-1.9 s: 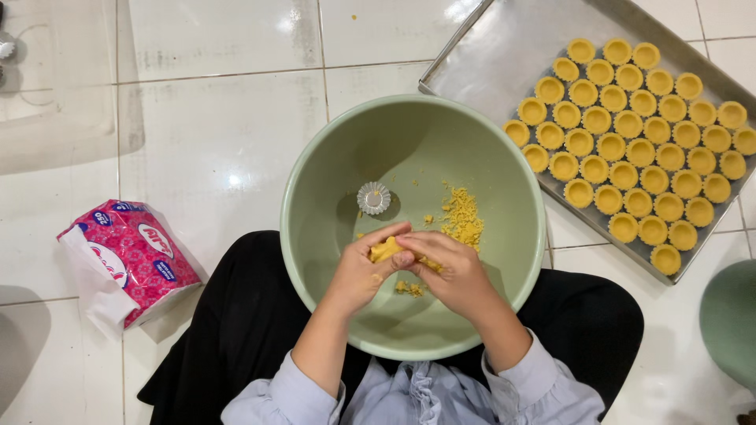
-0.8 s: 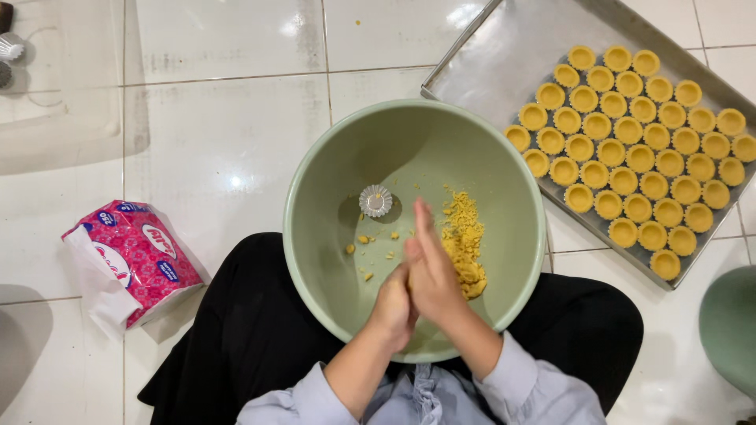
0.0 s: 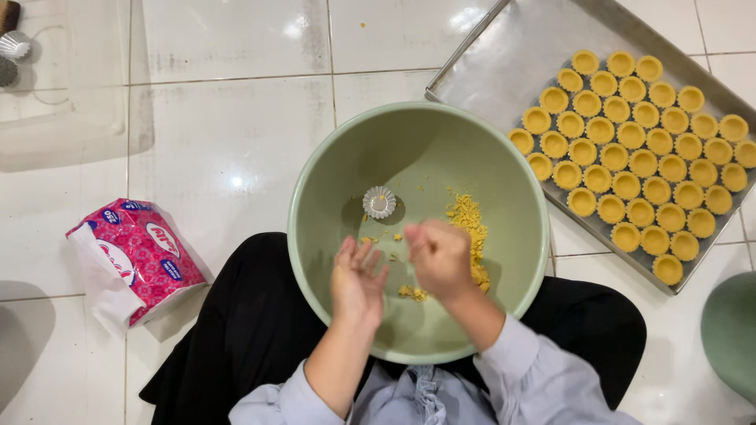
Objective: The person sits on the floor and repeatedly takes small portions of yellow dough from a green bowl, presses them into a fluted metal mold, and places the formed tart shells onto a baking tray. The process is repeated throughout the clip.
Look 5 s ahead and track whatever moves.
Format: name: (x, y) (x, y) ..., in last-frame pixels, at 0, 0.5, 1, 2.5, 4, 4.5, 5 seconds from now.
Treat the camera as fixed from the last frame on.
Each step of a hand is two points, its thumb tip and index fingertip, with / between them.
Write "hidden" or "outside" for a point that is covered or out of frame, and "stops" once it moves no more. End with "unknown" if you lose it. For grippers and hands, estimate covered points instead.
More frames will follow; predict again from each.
fluted metal tart mold: (379, 202) (380, 201) (402, 254) (414, 263) (419, 261) (421, 253) (424, 259)
portion of yellow dough: (415, 271) (435, 252) (452, 235) (414, 260) (418, 256) (420, 249) (424, 254)
left hand: (347, 249)/(351, 246) (340, 244)/(337, 234) (398, 262)/(399, 237) (405, 270)/(416, 253) (415, 269)/(415, 249) (421, 267)/(410, 244) (418, 267)/(419, 245)
right hand: (408, 236)/(413, 268) (394, 202)/(396, 198) (452, 251)/(463, 224) (412, 270)/(411, 247) (423, 260)/(424, 249) (426, 252)/(438, 244) (426, 255)/(434, 245)

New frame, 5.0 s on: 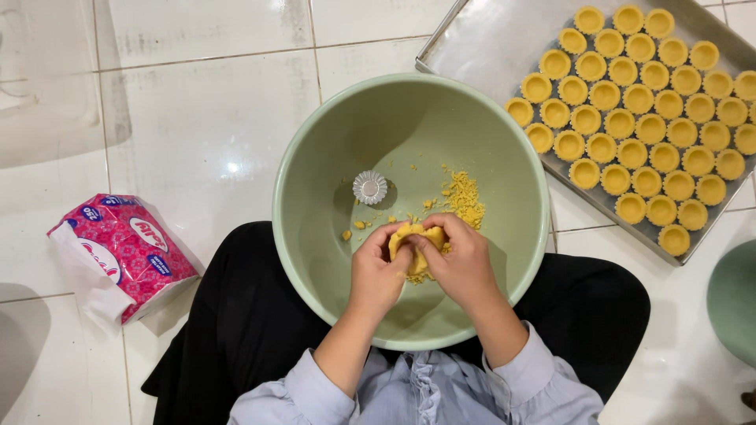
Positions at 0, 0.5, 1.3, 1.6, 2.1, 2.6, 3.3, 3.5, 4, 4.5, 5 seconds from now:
fluted metal tart mold: (415, 246) (413, 247) (406, 245) (408, 251) (407, 254) (405, 252) (403, 248) (397, 254) (395, 251) stops
portion of yellow dough: (415, 241) (413, 243) (409, 241) (408, 249) (407, 253) (405, 251) (403, 244) (397, 253) (391, 250) (393, 242) (390, 248)
left hand: (409, 254)/(410, 231) (410, 257)/(410, 228) (419, 257)/(419, 231) (414, 256)/(419, 244) (420, 254)/(422, 240) (417, 257)/(415, 236) (414, 263)/(413, 233) (409, 256)/(405, 244) (408, 261)/(408, 239) (403, 245)/(393, 224) (400, 246)/(397, 230)
right hand: (417, 241)/(425, 231) (409, 253)/(421, 237) (398, 377)/(379, 272) (391, 373)/(365, 288) (389, 381)/(356, 300) (392, 382)/(360, 295) (394, 358)/(381, 283) (404, 304)/(417, 225) (397, 324)/(403, 245) (386, 343)/(376, 278) (390, 382)/(360, 312)

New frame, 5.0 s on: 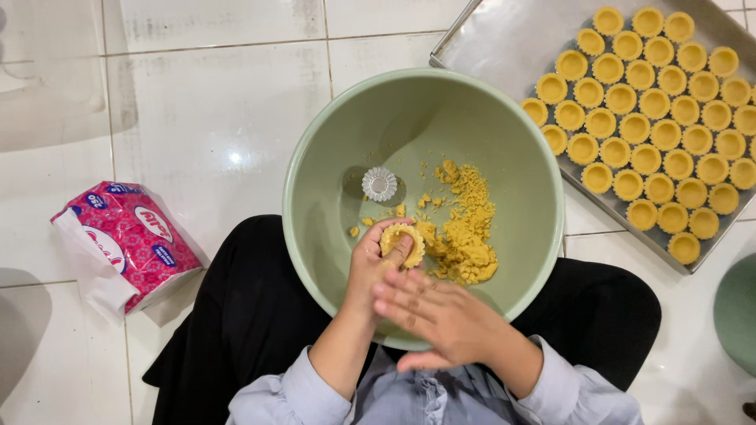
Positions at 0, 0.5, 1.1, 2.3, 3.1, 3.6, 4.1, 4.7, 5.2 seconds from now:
fluted metal tart mold: (402, 244) (402, 243) (429, 243) (429, 243) (429, 246) (435, 258) (442, 272) (436, 261) (429, 263)
portion of yellow dough: (402, 244) (402, 242) (429, 241) (429, 240) (429, 246) (435, 258) (442, 272) (436, 261) (429, 263)
left hand: (413, 243)/(409, 226) (406, 243)/(406, 230) (424, 259)/(428, 226) (419, 263)/(420, 221) (374, 224)/(429, 218) (429, 254)/(456, 232) (407, 240)/(441, 219) (403, 233)/(432, 211) (418, 240)/(444, 216)
right hand: (400, 382)/(372, 310) (392, 363)/(375, 291) (428, 247)/(428, 237) (427, 246)/(433, 239) (416, 303)/(441, 201) (421, 301)/(421, 210) (535, 282)/(467, 207) (506, 268)/(454, 209) (429, 299)/(407, 210)

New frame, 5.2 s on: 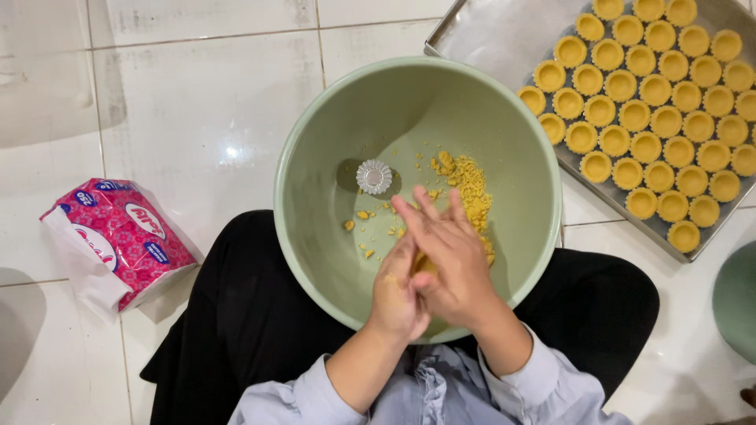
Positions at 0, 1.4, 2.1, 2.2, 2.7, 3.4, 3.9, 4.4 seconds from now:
fluted metal tart mold: (423, 262) (404, 264) (396, 253) (400, 242) (413, 261) (405, 257) (416, 248) (649, 102)
portion of yellow dough: (423, 262) (404, 264) (396, 253) (400, 242) (413, 261) (405, 257) (416, 248) (651, 102)
left hand: (412, 238)/(439, 214) (359, 228)/(425, 244) (347, 224)/(400, 197) (352, 224)/(408, 204) (396, 237)/(432, 227) (366, 223)/(427, 223) (371, 219)/(396, 211) (358, 257)/(392, 244)
right hand: (421, 299)/(399, 208) (401, 261)/(399, 245) (396, 301)/(424, 200) (402, 281)/(402, 214) (420, 303)/(399, 205) (426, 257)/(421, 221) (410, 285)/(391, 229) (606, 131)/(669, 80)

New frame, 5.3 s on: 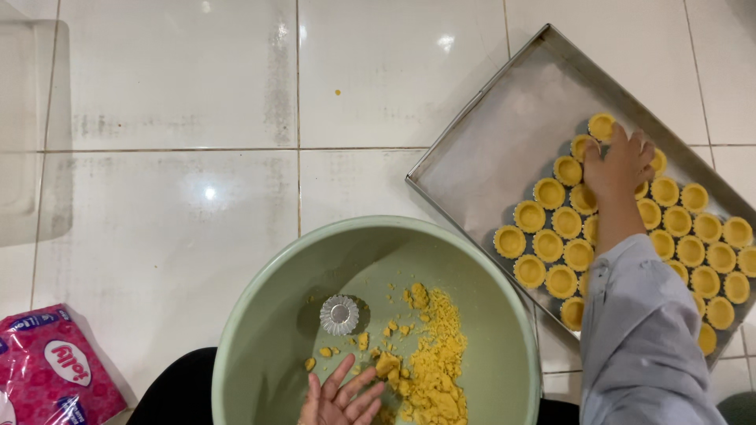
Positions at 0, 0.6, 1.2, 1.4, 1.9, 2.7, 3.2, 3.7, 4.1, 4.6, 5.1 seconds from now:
portion of yellow dough: hidden hidden hidden hidden hidden hidden hidden (425, 367) (374, 294) (435, 321) (399, 307)
heap of crumbly yellow dough: (435, 366) (435, 366) (433, 338) (409, 380) (395, 380) (402, 356) (404, 357) (459, 380) stops
left hand: (312, 381)/(355, 366) (325, 340)/(356, 324) (316, 289)/(323, 280) (323, 286)/(329, 277) (328, 274)/(334, 263) (326, 267)/(330, 259) (323, 265)/(327, 257) (350, 270)/(356, 262) (405, 279)/(394, 314) (368, 313)/(372, 305) (438, 322)/(428, 286)
right hand: (593, 148)/(616, 132) (533, 200)/(540, 185) (384, 394)/(366, 372) (358, 338)/(342, 318) (391, 300)/(383, 291) (418, 337)/(412, 318) (365, 366)/(355, 340) (408, 362)/(408, 367) (439, 357)/(398, 318) (398, 321)/(419, 333) (418, 333)/(417, 317)

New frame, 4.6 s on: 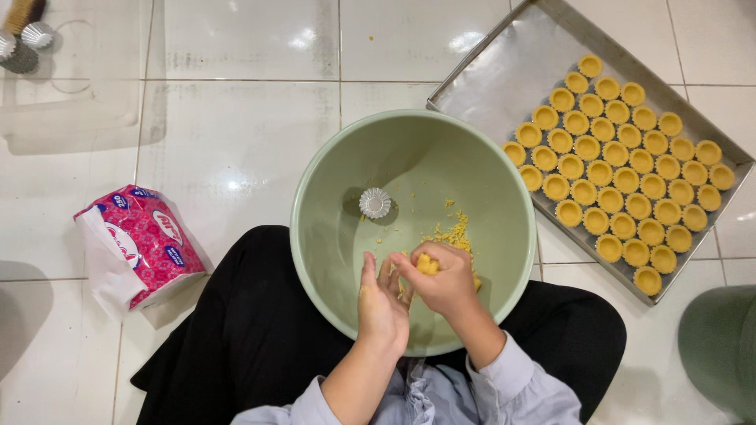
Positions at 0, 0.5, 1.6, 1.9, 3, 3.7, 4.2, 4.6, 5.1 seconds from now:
fluted metal tart mold: (374, 203) (374, 203) (374, 203) (374, 203) (382, 247) (404, 248) (403, 251) (408, 252) (401, 252)
portion of yellow dough: (428, 264) (395, 253) (381, 280) (405, 269) (431, 235) (401, 249) (403, 248) (409, 251) (401, 250)
left hand: (368, 252)/(372, 256) (431, 265)/(423, 238) (352, 237)/(391, 225) (342, 244)/(382, 243) (386, 247)/(388, 231) (397, 263)/(408, 242) (401, 259)/(399, 243) (405, 265)/(400, 248) (398, 257)/(400, 241)
right hand: (394, 264)/(414, 276) (413, 277)/(412, 260) (368, 305)/(385, 246) (375, 267)/(380, 265) (429, 255)/(443, 228) (407, 264)/(410, 231) (410, 255)/(406, 240) stops

